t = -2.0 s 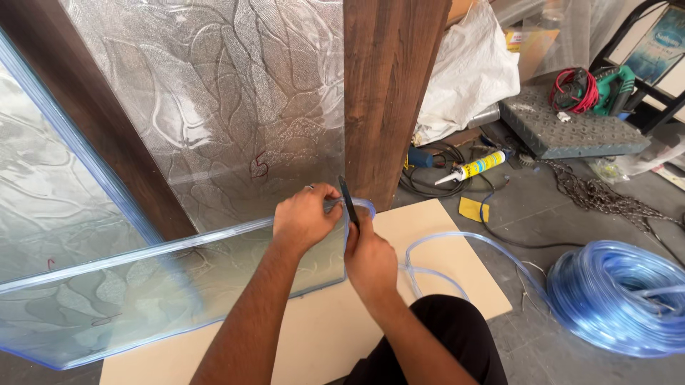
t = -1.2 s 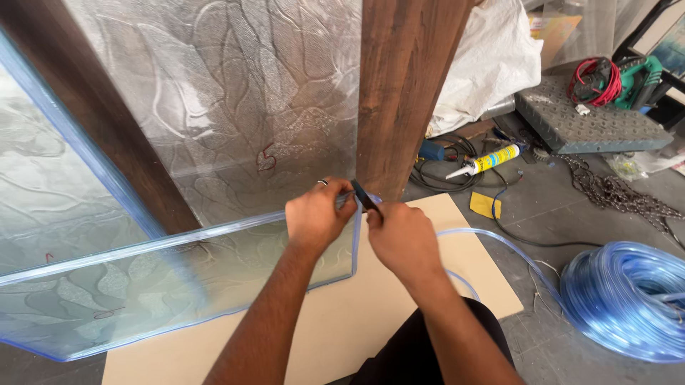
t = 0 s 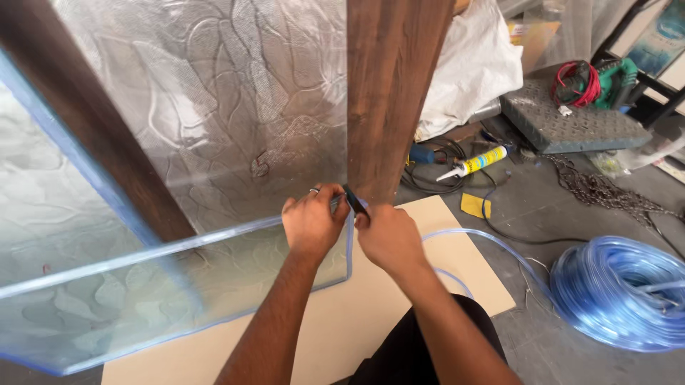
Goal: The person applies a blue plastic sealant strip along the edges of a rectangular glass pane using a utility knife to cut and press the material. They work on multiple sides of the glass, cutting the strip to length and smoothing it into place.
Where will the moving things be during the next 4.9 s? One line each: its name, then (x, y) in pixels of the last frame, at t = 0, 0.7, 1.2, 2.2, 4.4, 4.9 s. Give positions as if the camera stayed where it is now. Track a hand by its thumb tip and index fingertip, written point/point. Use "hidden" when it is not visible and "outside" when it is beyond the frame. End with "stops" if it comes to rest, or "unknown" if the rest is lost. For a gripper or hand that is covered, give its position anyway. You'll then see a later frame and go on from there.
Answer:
black knife blade: (355, 202) (346, 187) (385, 164) (350, 188) (395, 253) (395, 253)
textured glass pane with blue edging: (177, 293) (175, 293) (168, 297) (188, 281) (57, 193) outside
blue plastic sealant strip: (362, 204) (376, 254) (387, 261) stops
left hand: (342, 196)/(336, 192) (345, 197)/(337, 194) (343, 205)/(337, 195) (345, 215)/(335, 190) outside outside
right hand: (357, 208)/(360, 213) (355, 202)/(360, 207) (380, 188)/(379, 190) (355, 209)/(351, 204) unknown

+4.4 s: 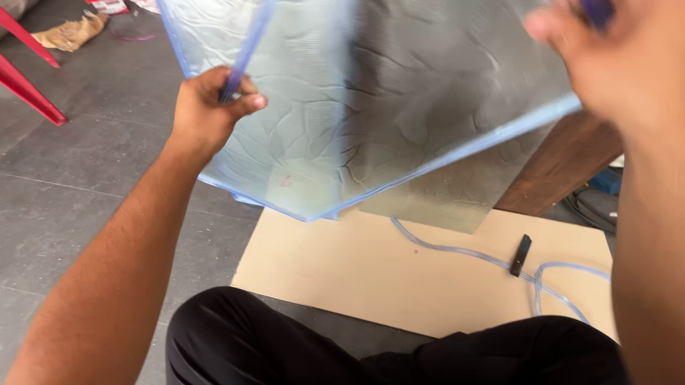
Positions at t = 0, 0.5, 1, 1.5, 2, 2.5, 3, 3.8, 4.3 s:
textured glass pane with blue edging: (369, 75) (265, 81) (257, 50) (264, 76) (282, 109) stops
blue plastic sealant strip: (492, 260) (492, 260) (492, 260) (492, 260) (492, 260) (492, 260) (492, 260) (492, 260) (483, 281)
left hand: (266, 103)/(255, 98) (214, 139)/(205, 137) (219, 117)/(201, 113) (239, 129)/(193, 116) (307, 203)/(273, 177) (319, 250)/(292, 217) (303, 217)/(279, 184) (365, 233)/(363, 209) (393, 267)/(395, 245)

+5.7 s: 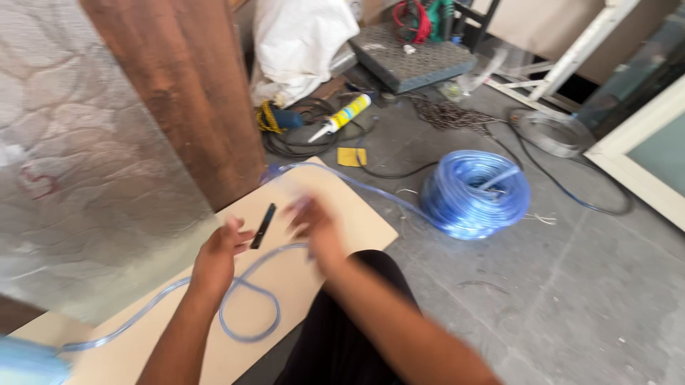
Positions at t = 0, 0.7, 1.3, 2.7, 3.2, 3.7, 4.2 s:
blue plastic sealant strip: (252, 267) (212, 254) (188, 293) (159, 245) (109, 291) (126, 250) (39, 290)
left hand: (233, 223)/(240, 224) (173, 274)/(179, 263) (184, 297)/(180, 297) (132, 311)/(149, 307) (101, 289)/(123, 309) (17, 334)/(33, 367) (17, 284)/(50, 310)
right hand: (306, 211)/(298, 207) (256, 255)/(255, 244) (195, 301)/(191, 291) (211, 251)/(210, 217) (128, 287)/(131, 274) (220, 175)/(222, 169) (70, 275)/(90, 272)

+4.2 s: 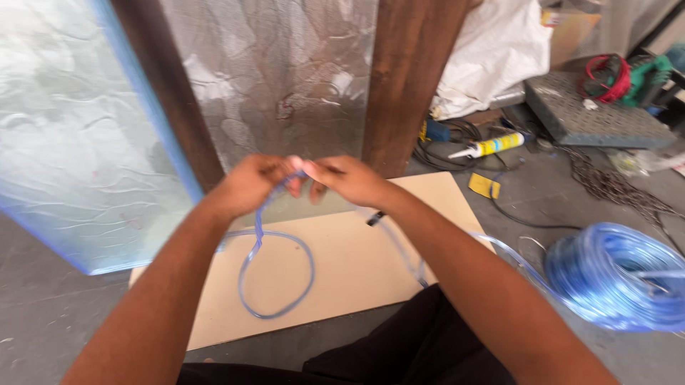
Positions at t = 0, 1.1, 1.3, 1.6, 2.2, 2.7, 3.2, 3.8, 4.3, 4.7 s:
blue plastic sealant strip: (298, 173) (300, 191) (306, 215) (299, 186) (326, 188) (347, 209) (308, 195) (298, 189) (295, 206) (294, 237)
left hand: (293, 164)/(290, 189) (185, 199)/(168, 229) (260, 187)/(243, 216) (278, 179)/(260, 212) (210, 206)/(192, 238) (206, 209)/(210, 223) (220, 197)/(217, 205) (279, 189)/(279, 184) (285, 191)/(290, 191) (290, 197)/(293, 194)
right hand: (313, 173)/(313, 178) (427, 166)/(438, 164) (339, 173)/(339, 165) (321, 168)/(326, 184) (424, 151)/(433, 168) (459, 194)/(469, 191) (310, 201)/(304, 199) (311, 198)/(304, 194) (297, 218)/(292, 213) (343, 208)/(340, 207)

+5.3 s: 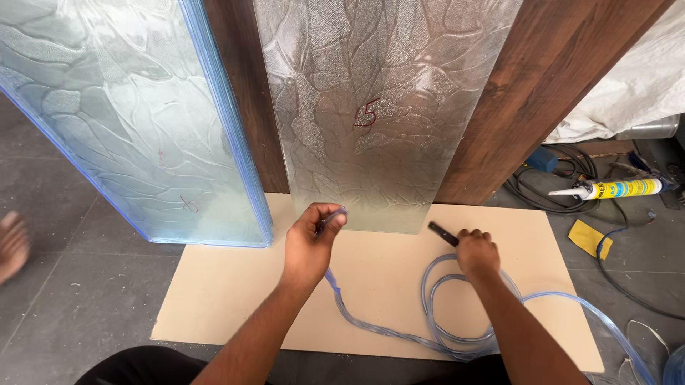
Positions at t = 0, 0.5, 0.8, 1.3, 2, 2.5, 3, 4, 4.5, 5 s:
black knife blade: (446, 235) (380, 235) (305, 264) (260, 302) (276, 315) (210, 341) outside (367, 263) outside hidden
blue plastic sealant strip: (332, 280) (327, 299) (317, 306) (309, 310) (316, 308) (317, 309) (316, 312) (320, 286) (309, 293) (305, 299)
left hand: (344, 216)/(339, 210) (338, 228)/(332, 222) (323, 237)/(317, 227) (316, 238)/(305, 227) (326, 230)/(316, 217) (324, 231)/(313, 219) (327, 233)/(321, 219) (331, 210)/(339, 205) (340, 229)/(349, 229) (343, 241)/(351, 242)
right hand: (462, 247)/(462, 240) (396, 247)/(392, 229) (339, 252)/(344, 231) (330, 266)/(333, 244) (347, 257)/(354, 236) (335, 249)/(341, 225) (342, 251)/(351, 228) (386, 224)/(386, 207) (349, 236)/(352, 224) (351, 250)/(361, 244)

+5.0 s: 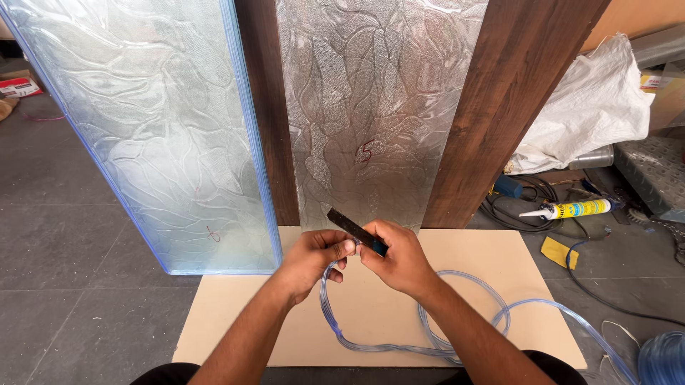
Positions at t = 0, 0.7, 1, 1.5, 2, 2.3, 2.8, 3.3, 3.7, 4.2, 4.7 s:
black knife blade: (356, 231) (372, 212) (401, 212) (485, 250) stops
blue plastic sealant strip: (324, 291) (322, 300) (327, 302) (354, 252) (383, 214) (387, 203) (472, 156) (460, 151) (455, 135) (381, 125) (378, 130)
textured glass pane marked 5: (368, 133) (368, 133) (368, 133) (368, 133) (368, 133) (368, 133) (378, 147) (375, 156) (375, 163) (379, 160) (378, 159)
left hand: (352, 244)/(357, 247) (344, 236)/(341, 235) (346, 240)/(345, 239) (360, 215)/(349, 206) (372, 189)/(367, 188) (368, 185)/(370, 187) (335, 58)/outside (326, 41)/(324, 7) (311, 48)/(278, 3) (313, 52)/(282, 6) (309, 50)/(281, 11)
right hand: (359, 250)/(365, 245) (359, 236)/(356, 238) (397, 234)/(398, 241) (399, 232)/(403, 234) (389, 218)/(379, 221) (395, 208)/(390, 203) (415, 16)/(410, 4) (413, 6)/outside (373, 3)/outside (308, 1)/(304, 2) (305, 4)/(296, 4)

